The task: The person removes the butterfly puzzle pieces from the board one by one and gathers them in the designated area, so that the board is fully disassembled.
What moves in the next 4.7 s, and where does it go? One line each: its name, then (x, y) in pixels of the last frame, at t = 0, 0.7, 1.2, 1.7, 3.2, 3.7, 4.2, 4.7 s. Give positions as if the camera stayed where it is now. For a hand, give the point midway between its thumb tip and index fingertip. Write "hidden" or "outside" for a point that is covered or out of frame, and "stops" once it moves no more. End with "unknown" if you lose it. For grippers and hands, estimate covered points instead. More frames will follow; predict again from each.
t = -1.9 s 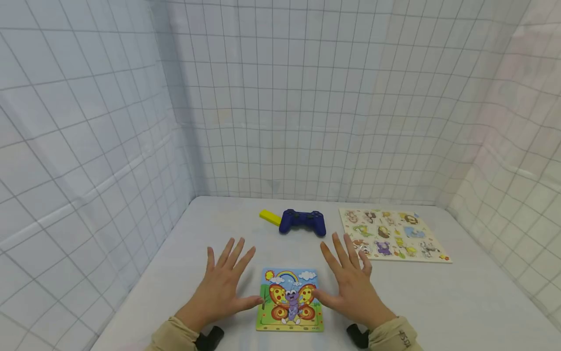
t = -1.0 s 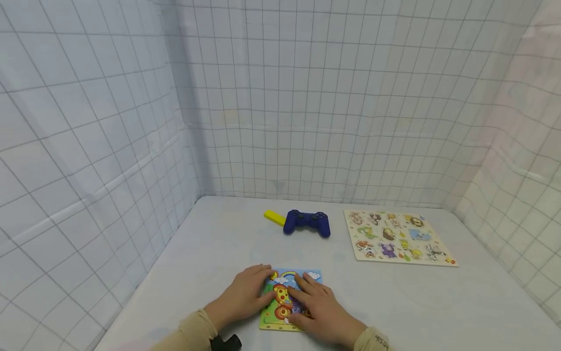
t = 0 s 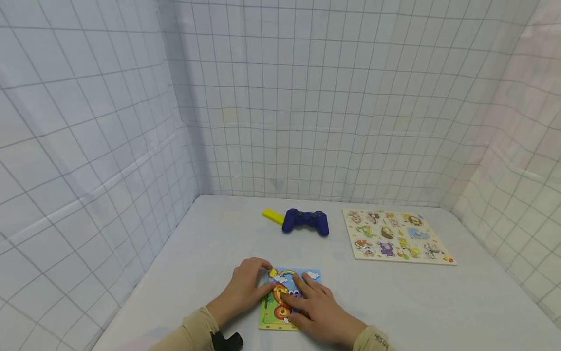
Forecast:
sun puzzle piece: (276, 276) (272, 269) (234, 269) (220, 275) stops
rainbow puzzle piece: (290, 275) (290, 275) (290, 275) (290, 275) (290, 275) (302, 279) stops
left hand: (265, 276) (260, 264) (222, 264) (208, 270) (283, 282) (283, 281) (284, 279) (283, 274)

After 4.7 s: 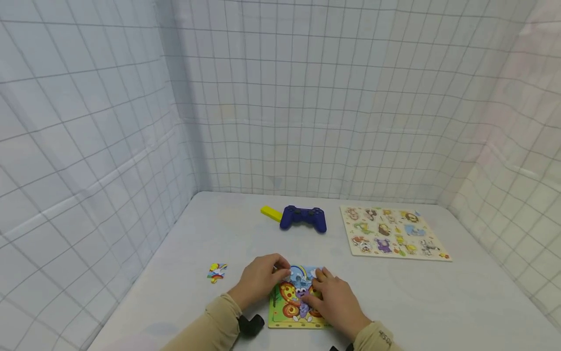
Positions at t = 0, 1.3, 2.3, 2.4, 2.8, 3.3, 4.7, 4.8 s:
rainbow puzzle piece: (297, 272) (237, 270) stops
left hand: (281, 270) (220, 270) (224, 258) (234, 260) (288, 277) (299, 281) stops
right hand: (297, 290) (297, 289) (297, 289) (295, 290) (297, 288) (307, 280) (310, 279) unknown

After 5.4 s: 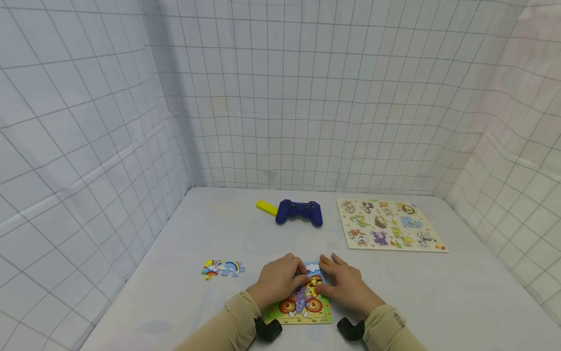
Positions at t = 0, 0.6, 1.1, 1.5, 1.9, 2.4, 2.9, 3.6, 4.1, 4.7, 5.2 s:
cloud and wing tip puzzle piece: (312, 269) (261, 251) (253, 267) (254, 270) (254, 271) (251, 267) stops
tree and wing puzzle piece: (279, 288) (279, 288) (279, 288) (279, 288) (279, 288) (279, 288) (279, 288) (279, 287) (280, 288) (278, 283) (228, 268)
left hand: (299, 277) (248, 256) (239, 270) (240, 273) (245, 272) (265, 290) (265, 288) (266, 288) (265, 280) (263, 270) (215, 260)

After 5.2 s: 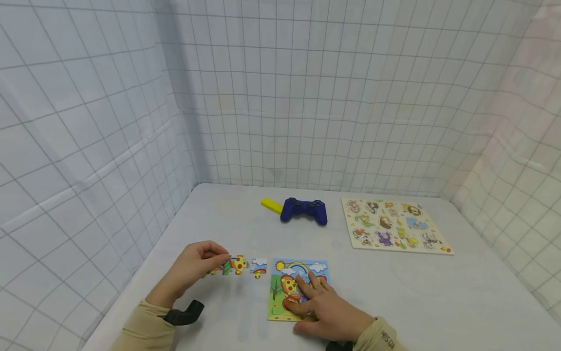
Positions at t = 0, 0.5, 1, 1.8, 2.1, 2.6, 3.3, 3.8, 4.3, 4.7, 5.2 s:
tree and wing puzzle piece: (234, 264) (209, 288) stops
butterfly face puzzle piece: (303, 287) (303, 287) (303, 287) (303, 287) (303, 287) (303, 287) (303, 287) (303, 288) (303, 287) (301, 281) (283, 263)
left hand: (221, 256) (197, 277) (199, 277) (236, 265) (281, 281) (285, 282) (286, 280) (288, 279) (289, 279) (287, 272) (267, 256)

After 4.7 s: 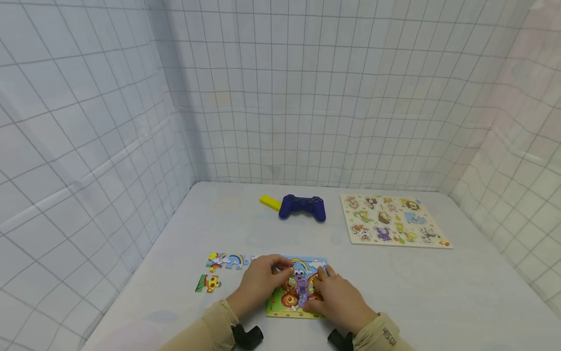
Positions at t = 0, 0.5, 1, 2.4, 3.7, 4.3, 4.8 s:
butterfly face puzzle piece: (300, 277) (281, 259) (244, 260) (232, 287) stops
left hand: (285, 268) (265, 253) (231, 254) (219, 279) (301, 281) stops
right hand: (298, 295) (297, 294) (298, 294) (299, 295) (310, 279) stops

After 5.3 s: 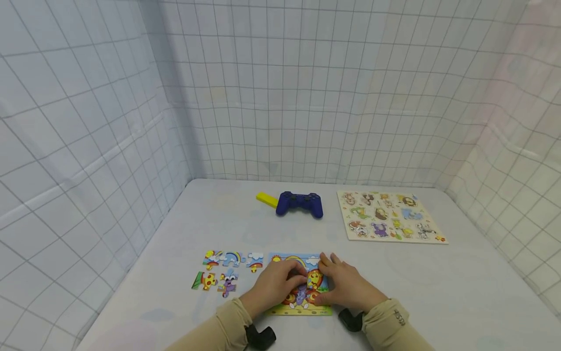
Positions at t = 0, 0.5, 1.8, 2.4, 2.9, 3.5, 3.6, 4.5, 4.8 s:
yellow spotted wing puzzle piece: (314, 279) (309, 273) (252, 282) (252, 282) (254, 282) hidden hidden hidden hidden
left hand: (299, 277) (291, 269) (235, 281) (234, 283) (245, 278) (268, 293) (267, 294) (268, 288) (269, 284)

